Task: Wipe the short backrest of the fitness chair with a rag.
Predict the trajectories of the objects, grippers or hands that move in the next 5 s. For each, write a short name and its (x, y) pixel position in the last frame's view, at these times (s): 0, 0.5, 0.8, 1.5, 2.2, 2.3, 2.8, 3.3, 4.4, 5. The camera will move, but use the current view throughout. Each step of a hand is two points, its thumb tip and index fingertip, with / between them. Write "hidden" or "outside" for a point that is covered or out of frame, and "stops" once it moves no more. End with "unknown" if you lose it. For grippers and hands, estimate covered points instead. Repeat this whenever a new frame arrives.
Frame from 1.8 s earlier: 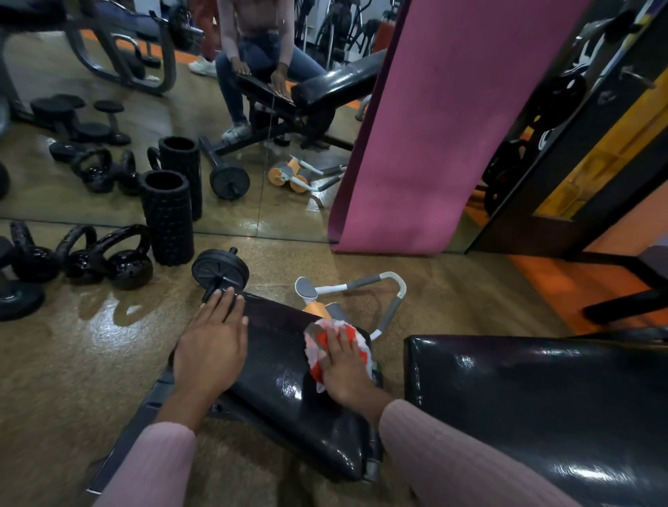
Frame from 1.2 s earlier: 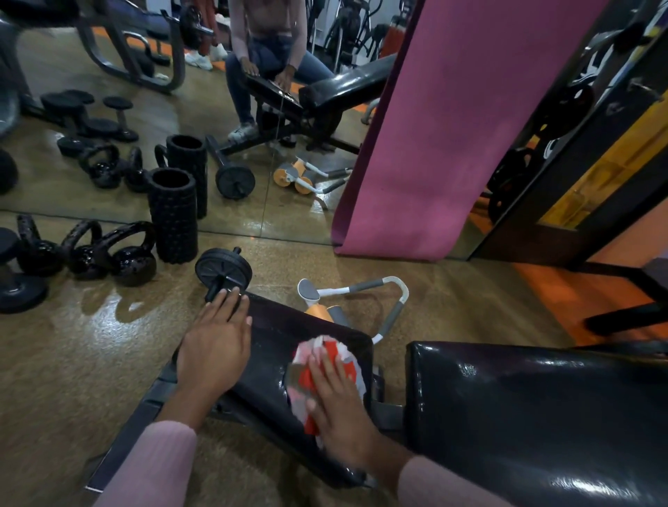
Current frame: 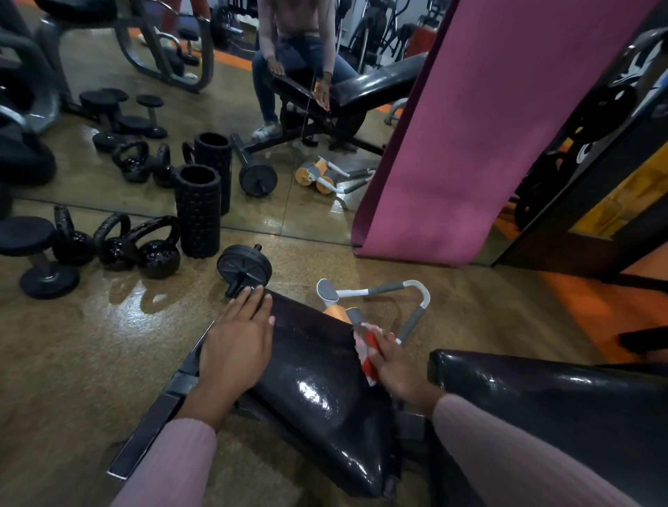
red and white rag: (371, 351) (366, 343) (335, 354) (355, 349) (324, 387) (347, 400) (342, 402) (336, 408) (327, 375) (287, 340)
right hand: (367, 343)/(369, 324) (357, 332)/(359, 315) (325, 361)/(323, 327) (338, 338)/(341, 314) (305, 406)/(305, 363) (333, 409)/(331, 370) (331, 412)/(330, 370) (324, 421)/(320, 379) (310, 377)/(313, 341) (259, 349)/(264, 308)

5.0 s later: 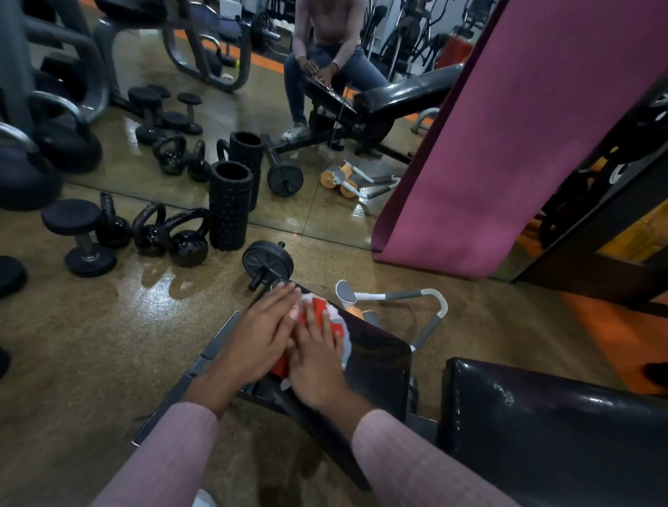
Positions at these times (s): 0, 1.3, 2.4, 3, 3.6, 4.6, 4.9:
red and white rag: (313, 332) (280, 333) (318, 333) (371, 347) (388, 353) (377, 387) (368, 343)
left hand: (295, 311)/(300, 287) (319, 339)/(305, 297) (355, 343)/(352, 312) (403, 364)/(401, 338) (424, 377)/(421, 349) (404, 405)/(406, 368) (393, 364)/(393, 332)
right hand: (286, 338)/(294, 300) (391, 363)/(409, 352) (413, 383)/(405, 386) (441, 401)/(426, 373) (452, 412)/(448, 391) (494, 397)/(479, 365) (481, 399)/(463, 365)

